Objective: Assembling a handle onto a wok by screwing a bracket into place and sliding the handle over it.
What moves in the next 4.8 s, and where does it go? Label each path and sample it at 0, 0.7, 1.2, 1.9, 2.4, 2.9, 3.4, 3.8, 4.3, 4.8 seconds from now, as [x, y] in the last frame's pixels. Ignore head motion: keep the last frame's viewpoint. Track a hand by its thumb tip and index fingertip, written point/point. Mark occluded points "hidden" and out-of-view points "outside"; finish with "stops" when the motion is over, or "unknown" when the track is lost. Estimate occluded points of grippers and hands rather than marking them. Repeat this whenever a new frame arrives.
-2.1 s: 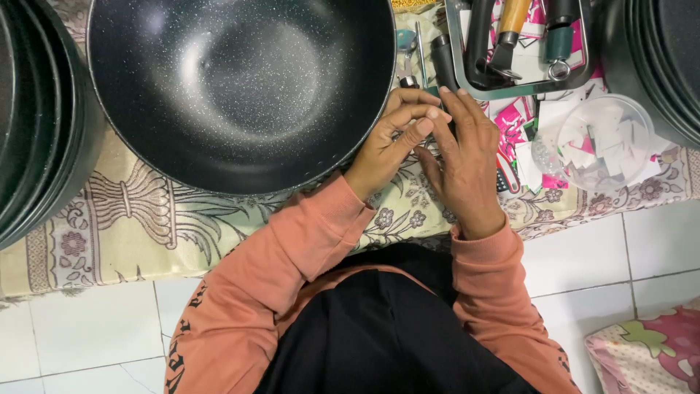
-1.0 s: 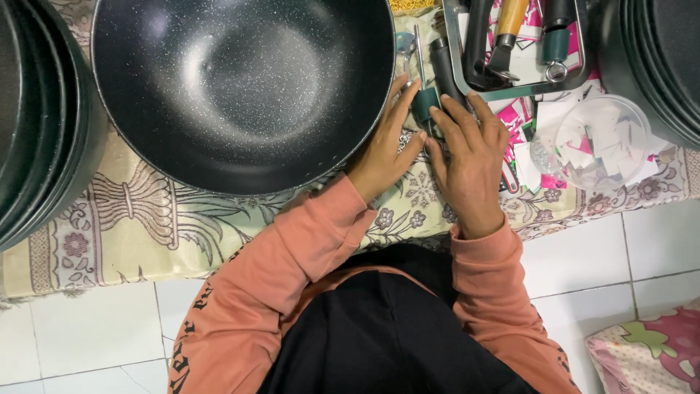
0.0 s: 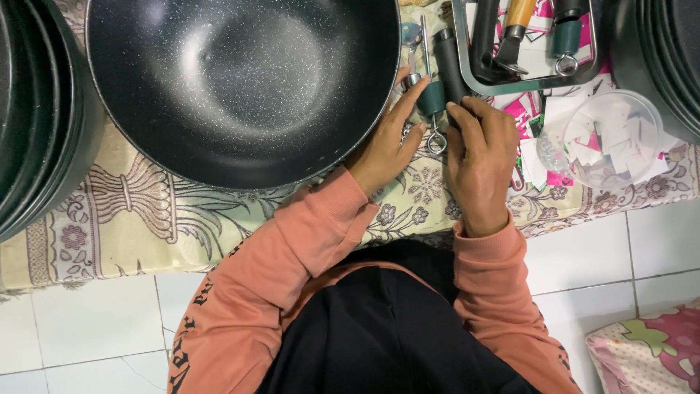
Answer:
left hand: [422, 122]/[427, 78] [423, 122]/[426, 77] [420, 124]/[430, 79] [417, 121]/[425, 71] [418, 122]/[426, 71] [419, 123]/[427, 72] [419, 124]/[428, 69] [419, 123]/[428, 67] [426, 132]/[421, 70] [302, 238]/[311, 219]
right hand: [456, 120]/[452, 106] [425, 127]/[444, 131] [426, 131]/[438, 119] [415, 137]/[435, 104] [434, 129]/[443, 101] [434, 131]/[446, 101] [439, 129]/[436, 104] [440, 130]/[435, 103] [437, 129]/[437, 103] [396, 157]/[410, 117]

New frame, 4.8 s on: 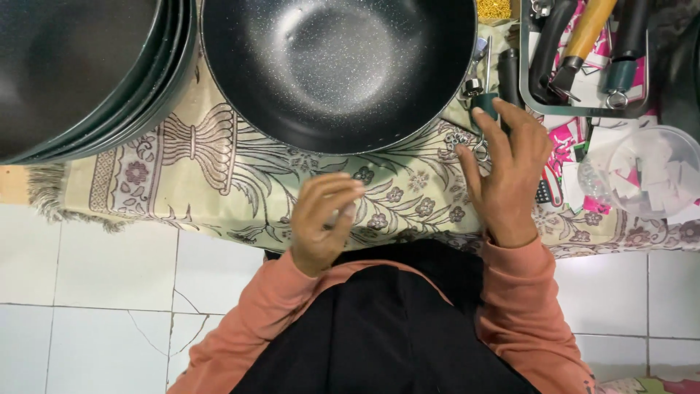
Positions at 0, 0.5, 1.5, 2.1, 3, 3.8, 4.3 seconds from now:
left hand: [352, 206]/[364, 190] [361, 169]/[345, 134] [396, 177]/[402, 169] [462, 120]/[462, 83] [458, 81]/[483, 47] [448, 117]/[478, 81] [349, 177]/[355, 165]
right hand: [454, 146]/[475, 110] [370, 153]/[369, 132] [469, 100]/[475, 95] [477, 123]/[478, 109] [478, 116]/[482, 109] [477, 113]/[485, 104] [360, 147]/[351, 116]

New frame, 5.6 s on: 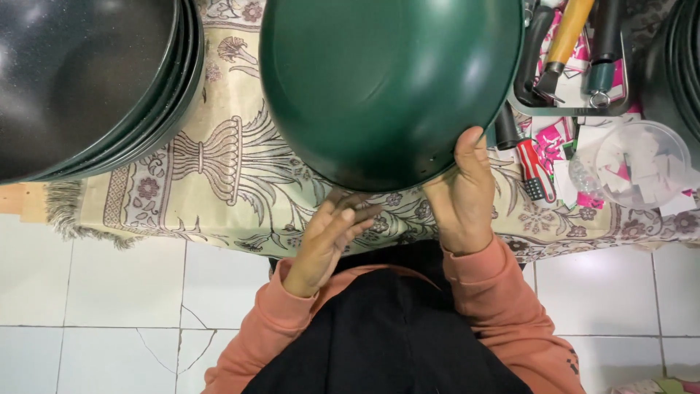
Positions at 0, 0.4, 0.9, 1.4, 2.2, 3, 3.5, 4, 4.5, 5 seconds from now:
green wok with speckled black interior: [390, 79] [360, 89] [337, 80] [332, 82] [335, 88] [336, 87] [336, 90] [337, 94] [350, 95] [350, 95]
chrome handle bracket: [476, 84] [476, 84] [476, 84] [476, 84] [469, 80] [388, 147] [360, 152] [365, 160] stops
left hand: [350, 211]/[353, 188] [386, 182]/[384, 146] [360, 150]/[369, 122] [367, 146]/[370, 120] [366, 154]/[374, 140] [372, 167]/[375, 144] [365, 152]/[363, 131] [365, 153]/[357, 128] [373, 163]/[368, 139] [377, 171]/[371, 142]
right hand: [479, 125]/[460, 112] [432, 127]/[416, 111] [456, 145]/[467, 129] [470, 140]/[493, 116] [467, 111]/[473, 88] [401, 188]/[402, 197] [368, 191]/[365, 194] [402, 160]/[403, 140] [390, 153]/[398, 136] [382, 145]/[392, 131]

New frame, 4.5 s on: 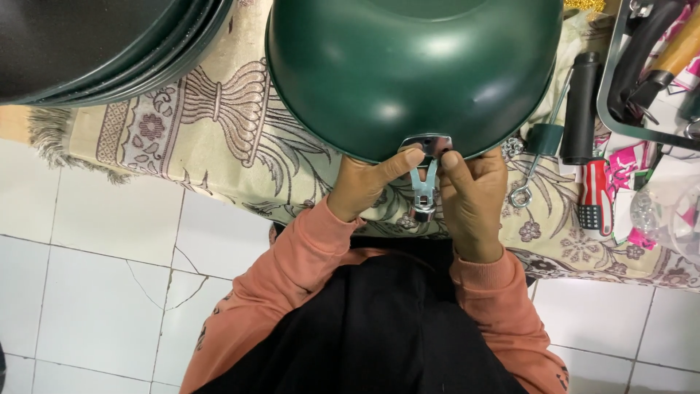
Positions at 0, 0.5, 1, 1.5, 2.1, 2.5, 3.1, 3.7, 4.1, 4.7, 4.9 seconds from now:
green wok with speckled black interior: [413, 66] [416, 69] [411, 67] [408, 72] [403, 75] [408, 72] [407, 60] [410, 68] [410, 69] [411, 82] [407, 81]
chrome handle bracket: [424, 170] [429, 169] [419, 169] [416, 167] [404, 165] [410, 164] [412, 152] [413, 156] [412, 154] [418, 165] [415, 167]
small silver screw: hidden hidden hidden hidden hidden [523, 148] hidden hidden hidden [437, 148] [431, 149]
left hand: [426, 160]/[427, 129] [433, 175]/[433, 137] [416, 150]/[421, 127] [418, 152]/[418, 134] [400, 147]/[400, 123] [411, 145]/[406, 124] [409, 128]/[409, 113] [417, 133]/[417, 119] [410, 133]/[408, 114] [417, 150]/[414, 124] [411, 153]/[409, 127]
right hand: [448, 151]/[460, 131] [445, 143]/[459, 127] [439, 142]/[450, 131] [452, 147]/[443, 134] [524, 161]/[536, 156] [519, 150]/[525, 155] [419, 130]/[435, 96] [420, 128]/[439, 88] [422, 138]/[445, 93] [439, 156]/[464, 116] [441, 162]/[460, 127]

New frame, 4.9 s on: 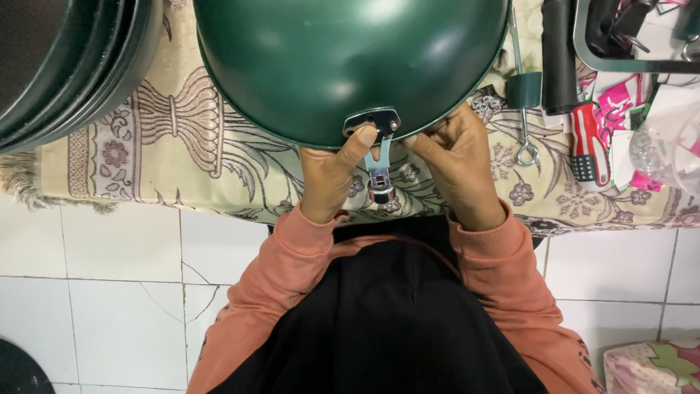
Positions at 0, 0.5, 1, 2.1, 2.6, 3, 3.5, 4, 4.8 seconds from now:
left hand: [372, 133]/[366, 105] [378, 137]/[371, 108] [368, 129]/[360, 97] [375, 134]/[373, 116] [374, 136]/[374, 120] [370, 134]/[374, 119] [364, 130]/[358, 101] [372, 136]/[368, 109] [373, 138]/[368, 110]
right hand: [406, 136]/[420, 96] [482, 108]/[482, 102] [470, 117]/[479, 114] [381, 133]/[385, 134] [379, 133]/[385, 122] [373, 146]/[387, 129] [390, 152]/[395, 141] [382, 161]/[391, 123] [396, 157]/[399, 123]

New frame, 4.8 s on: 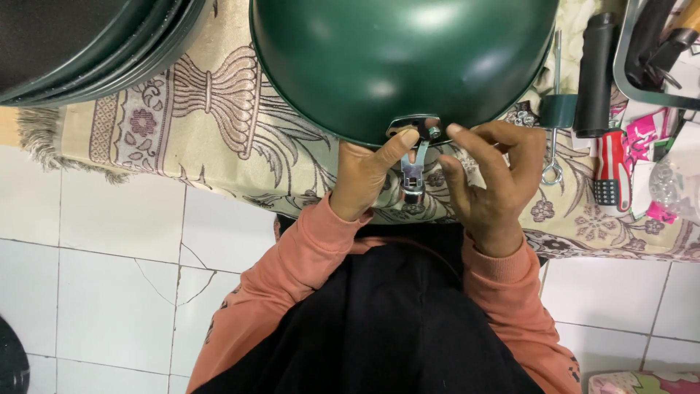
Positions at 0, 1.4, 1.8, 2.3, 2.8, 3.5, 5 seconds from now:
green wok with speckled black interior: [402, 58] [407, 56] [407, 57] [409, 58] [407, 55] [406, 38] [409, 36]
chrome handle bracket: [412, 152] [425, 148] [425, 150] [430, 151] [426, 147] [424, 130] [430, 133]
small silver screw: [434, 131] [448, 125] [447, 128] [451, 128] [448, 127] [450, 108] [452, 112]
small silver nut: [434, 132] [448, 126] [447, 129] [451, 129] [447, 128] [450, 109] [452, 114]
left hand: [417, 135]/[415, 106] [403, 139]/[408, 119] [403, 136]/[401, 111] [408, 140]/[402, 118] [405, 137]/[400, 133] [401, 119]/[401, 118] [406, 127]/[398, 100]
right hand: [445, 155]/[453, 122] [424, 168]/[418, 163] [433, 167]/[422, 165] [436, 167]/[426, 167] [543, 120]/[546, 112] [535, 121]/[538, 125] [447, 124]/[450, 109]

